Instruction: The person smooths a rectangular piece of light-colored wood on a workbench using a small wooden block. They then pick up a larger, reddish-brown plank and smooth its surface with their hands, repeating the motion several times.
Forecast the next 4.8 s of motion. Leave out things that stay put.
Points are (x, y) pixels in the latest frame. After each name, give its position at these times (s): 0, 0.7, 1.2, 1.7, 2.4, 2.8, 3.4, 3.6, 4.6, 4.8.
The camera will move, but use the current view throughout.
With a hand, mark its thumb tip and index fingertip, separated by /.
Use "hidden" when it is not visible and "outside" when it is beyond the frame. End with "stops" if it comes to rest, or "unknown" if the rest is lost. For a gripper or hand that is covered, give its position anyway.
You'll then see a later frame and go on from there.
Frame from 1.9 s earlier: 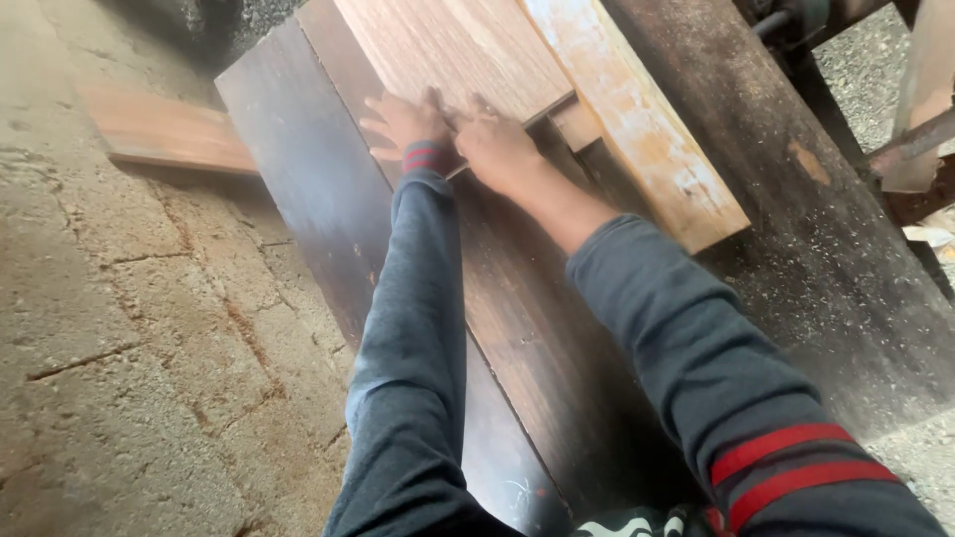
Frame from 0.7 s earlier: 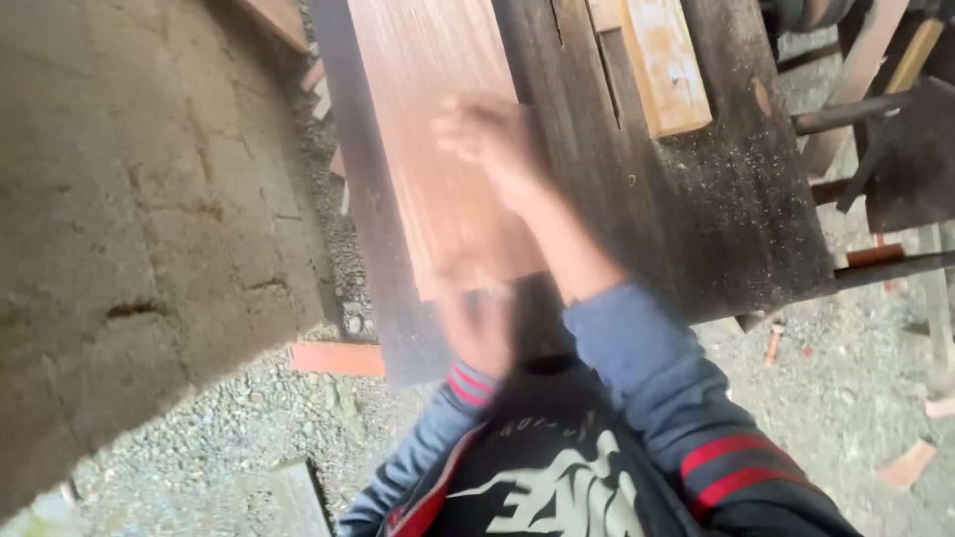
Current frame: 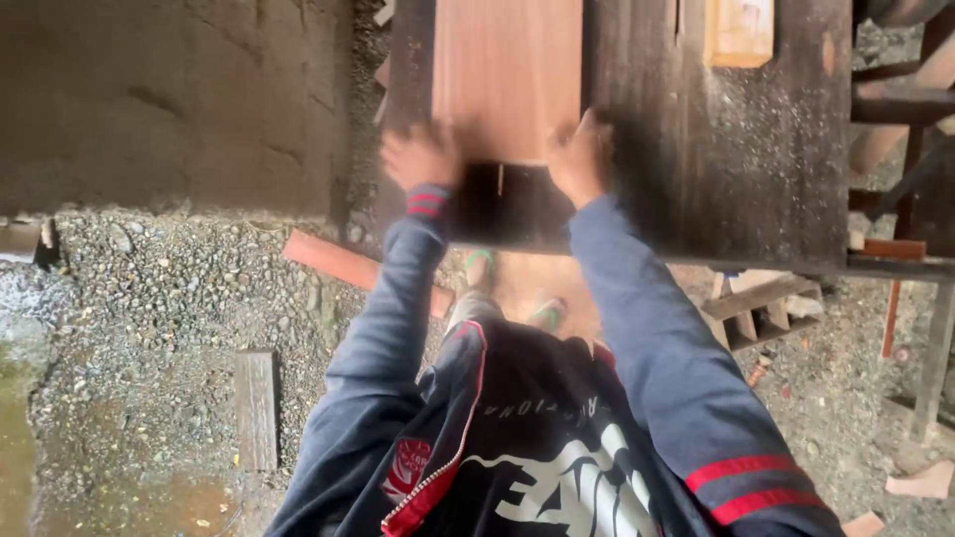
reddish wooden panel with one curved end: (507, 63) (552, 217) (655, 258) (645, 279) (648, 231) (653, 203) (664, 166) (664, 153) (664, 103) (664, 87)
left hand: (454, 124)/(421, 134) (561, 383)/(495, 329) (589, 209)/(539, 178) (591, 222)/(564, 191) (591, 167)/(569, 138) (592, 144)/(572, 118) (592, 116)/(573, 88) (592, 104)/(573, 78) (590, 51)/(571, 21) (589, 37)/(569, 7)
right hand: (554, 131)/(590, 116) (557, 357)/(596, 277) (663, 452)/(665, 426) (679, 468)/(657, 450) (669, 433)/(650, 418) (672, 407)/(651, 397) (678, 372)/(653, 374) (680, 359)/(654, 361) (694, 284)/(672, 281) (695, 267)/(674, 266)

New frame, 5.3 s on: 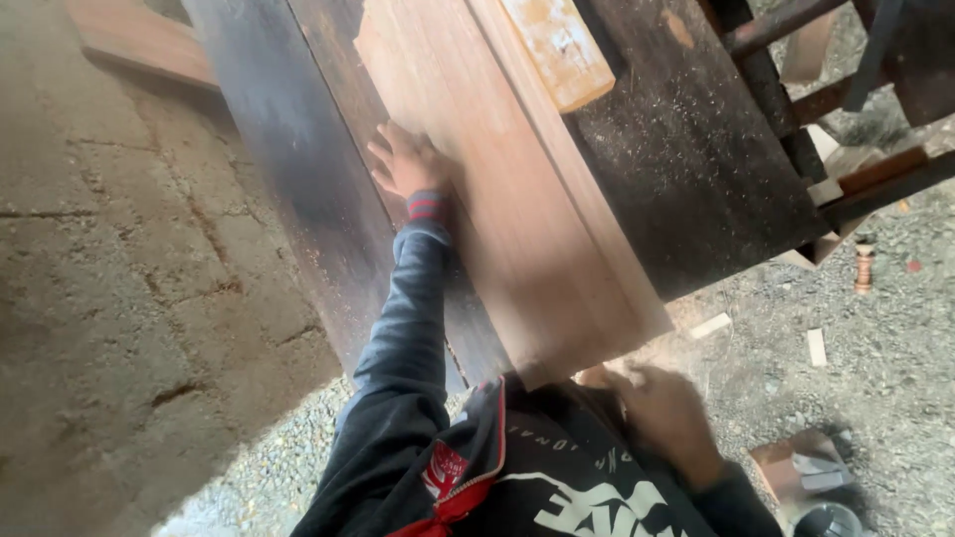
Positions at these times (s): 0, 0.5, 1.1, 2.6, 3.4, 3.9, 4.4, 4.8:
reddish wooden panel with one curved end: (495, 172) (486, 159) (478, 125) (419, 26) outside outside outside outside
left hand: (419, 141)/(395, 126) (429, 150)/(393, 134) (469, 228)/(435, 194) (407, 102)/(382, 71) (373, 39)/(349, 9) (356, 3)/outside outside outside
right hand: (596, 365)/(608, 376) (492, 359)/(505, 311) (487, 321)/(492, 266) (429, 200)/(421, 137) (397, 133)/(391, 70) (382, 97)/(377, 32) (363, 59)/outside (348, 33)/outside

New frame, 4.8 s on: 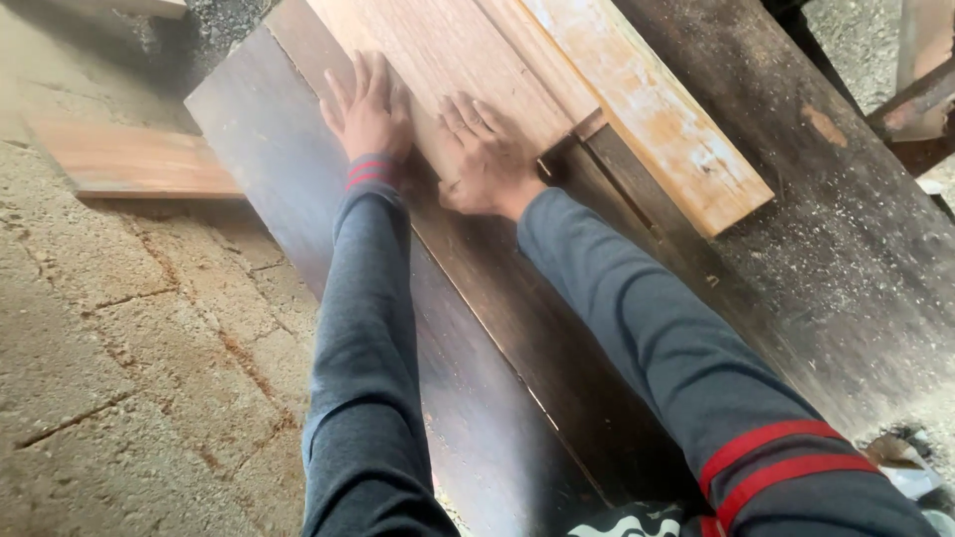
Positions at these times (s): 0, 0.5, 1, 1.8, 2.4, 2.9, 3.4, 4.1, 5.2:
reddish wooden panel with one curved end: (430, 37) (379, 25) (298, 146) (474, 470) outside outside outside outside (775, 456)
left hand: (395, 89)/(378, 50) (329, 67)/(319, 37) (323, 243)/(310, 210) outside outside unknown
right hand: (449, 183)/(435, 117) (396, 147)/(375, 80) (398, 307)/(362, 251) outside/(660, 493) outside outside outside outside outside

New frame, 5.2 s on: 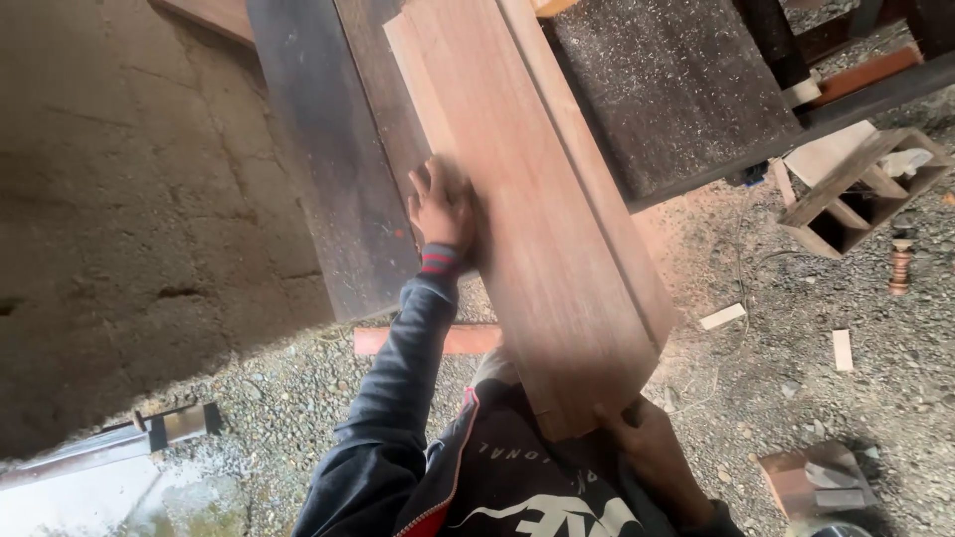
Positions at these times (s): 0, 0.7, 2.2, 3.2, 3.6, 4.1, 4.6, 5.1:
reddish wooden panel with one curved end: (525, 186) (511, 157) (485, 69) (480, 32) (445, 2) outside outside outside
left hand: (465, 181)/(436, 158) (450, 147)/(424, 126) (425, 75)/(398, 55) (482, 119)/(435, 89) (465, 80)/(419, 55) (451, 43)/(407, 21) outside outside
right hand: (595, 406)/(595, 401) (581, 354)/(580, 361) (531, 248)/(532, 251) (516, 214)/(506, 251) (497, 184)/(487, 212) (477, 142)/(466, 168) (458, 81)/(443, 108) (441, 33)/(424, 67)

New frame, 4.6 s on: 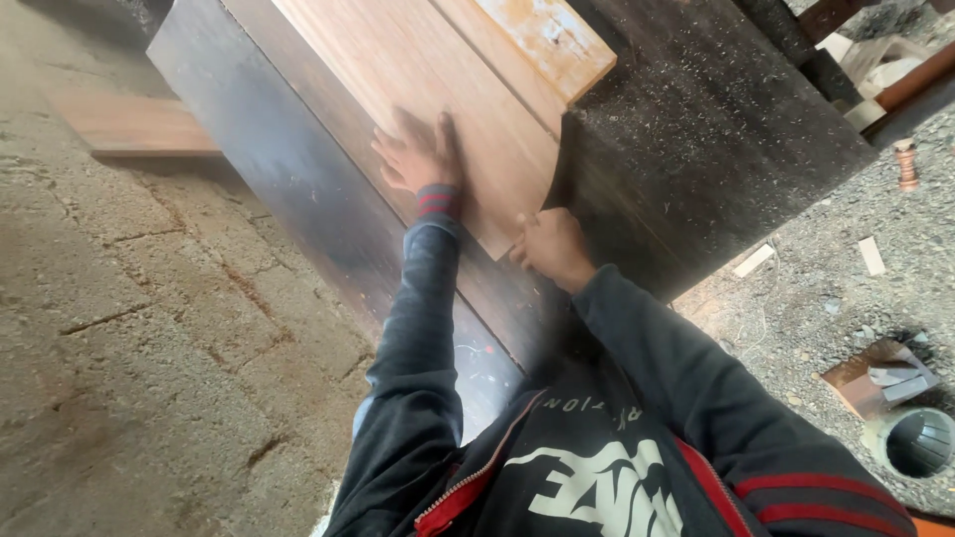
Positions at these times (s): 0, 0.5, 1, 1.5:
reddish wooden panel with one curved end: (425, 63) (410, 46) (382, 13) outside
left hand: (447, 119)/(396, 112) (412, 82)/(368, 79) (386, 50)/(345, 49) (364, 26)/(328, 26)
right hand: (522, 215)/(514, 244) (492, 175)/(486, 216) (463, 142)/(456, 182) (444, 154)/(448, 164)

